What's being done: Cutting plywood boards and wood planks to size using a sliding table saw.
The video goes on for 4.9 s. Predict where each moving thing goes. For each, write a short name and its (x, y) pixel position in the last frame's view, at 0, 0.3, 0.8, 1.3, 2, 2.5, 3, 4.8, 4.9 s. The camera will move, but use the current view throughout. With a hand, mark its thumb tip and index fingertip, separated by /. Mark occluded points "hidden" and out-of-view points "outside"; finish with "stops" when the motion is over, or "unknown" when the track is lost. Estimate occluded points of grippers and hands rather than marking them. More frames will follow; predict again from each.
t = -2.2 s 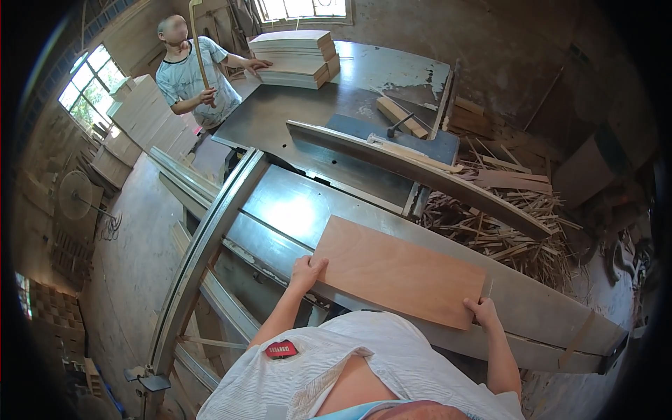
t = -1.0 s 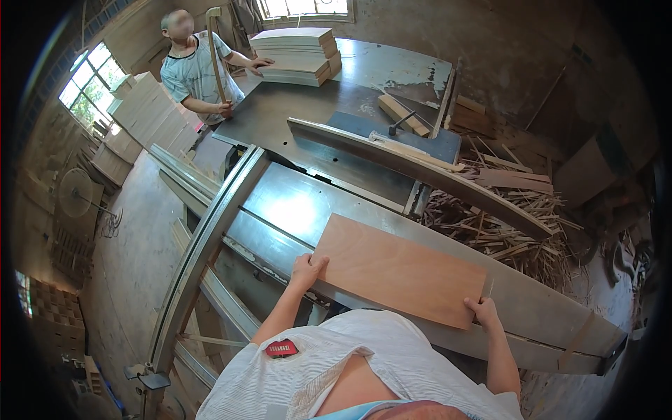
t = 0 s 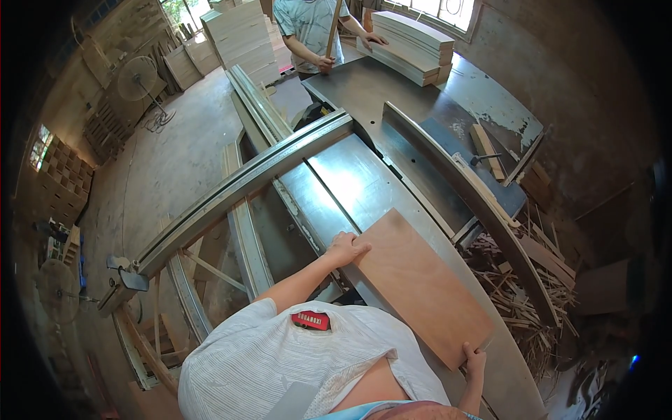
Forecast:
wide plywood board: (422, 285) (423, 284) (425, 284) (425, 284) (427, 283) (429, 278) (443, 232) (424, 176) (425, 177)
right hand: (467, 343)/(466, 346) (467, 342)/(466, 346) (467, 341)/(466, 345) (467, 341)/(466, 344) (466, 342)/(465, 346) (465, 338)/(465, 344) (472, 294)/(471, 303) (449, 227)/(443, 253) (448, 227)/(442, 252)

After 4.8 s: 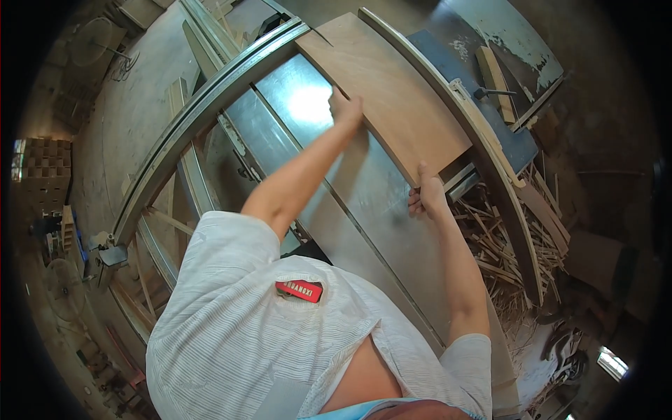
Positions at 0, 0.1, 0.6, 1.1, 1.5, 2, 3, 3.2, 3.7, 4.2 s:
wide plywood board: (386, 94) (387, 96) (385, 94) (380, 94) (371, 98) (358, 89) (355, 13) stops
metal sliding saw table with crosscut fence: (373, 215) (373, 215) (373, 215) (373, 215) (394, 221) (388, 212) (295, 179) (298, 181) (284, 185) (262, 172)
left hand: (357, 95)/(344, 92) (382, 124)/(358, 111) (380, 124)/(358, 112) (393, 148)/(377, 132) (387, 144)/(370, 129) (371, 127)/(354, 116) (229, 169)/(223, 170) (230, 190)/(228, 196) (234, 195)/(232, 200) (232, 199)/(229, 207)
right hand: (424, 162)/(415, 193) (423, 161)/(415, 192) (417, 155)/(410, 186) (408, 151)/(400, 177) (372, 259)/(378, 240) (360, 240)/(363, 221) (309, 199)/(309, 182) (310, 198)/(310, 181) (322, 211)/(321, 193) (315, 229)/(317, 210)

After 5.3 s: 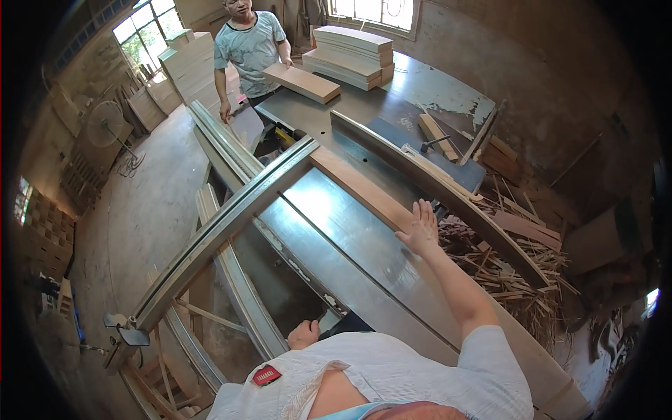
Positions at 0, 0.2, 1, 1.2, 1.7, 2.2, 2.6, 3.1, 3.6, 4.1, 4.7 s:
narrow plywood strip: (365, 190) (359, 184) (366, 184) (370, 198) (377, 257) (375, 254) (380, 247) (395, 263) (395, 277) (413, 296) (417, 298)
metal sliding saw table with crosscut fence: (394, 283) (386, 276) (425, 291) stops
left hand: (316, 321)/(310, 326) (314, 320)/(308, 325) (308, 307)/(305, 303) (320, 290)/(312, 282) (387, 244)/(347, 230) (380, 248)/(347, 238) (389, 251)/(358, 238) (385, 281)/(390, 248) (386, 286)/(397, 271) stops
right hand: (400, 233)/(417, 202) (394, 234)/(409, 199) (409, 234)/(415, 200) (402, 252)/(407, 227) (397, 310)/(395, 292) (395, 323)/(400, 299) (386, 300)/(401, 277) (413, 313)/(424, 292) (415, 324)/(427, 301) (458, 341)/(446, 355) (449, 342)/(429, 348)

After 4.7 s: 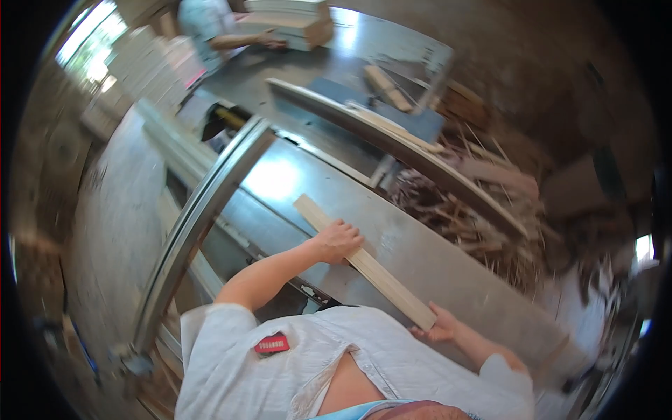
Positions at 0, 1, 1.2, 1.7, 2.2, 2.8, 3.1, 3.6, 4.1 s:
narrow plywood strip: (365, 262) (500, 372) (515, 391) (522, 383) (500, 379) (500, 379) (500, 379) hidden hidden
left hand: (345, 259)/(357, 242) (399, 310)/(426, 307) (355, 305)/(374, 292) (299, 309)/(311, 290) (291, 340)/(299, 322) (277, 356)/(272, 347) (267, 356)/(260, 348) (262, 365)/(254, 362) (270, 381)/(263, 378)
right hand: (431, 303)/(411, 312) (432, 399)/(431, 388) (447, 411)/(447, 405) (471, 385)/(463, 381) (373, 379)/(373, 381) (350, 316)/(353, 303) (340, 308)/(342, 291) (340, 304)/(342, 287) (340, 296)/(343, 280)

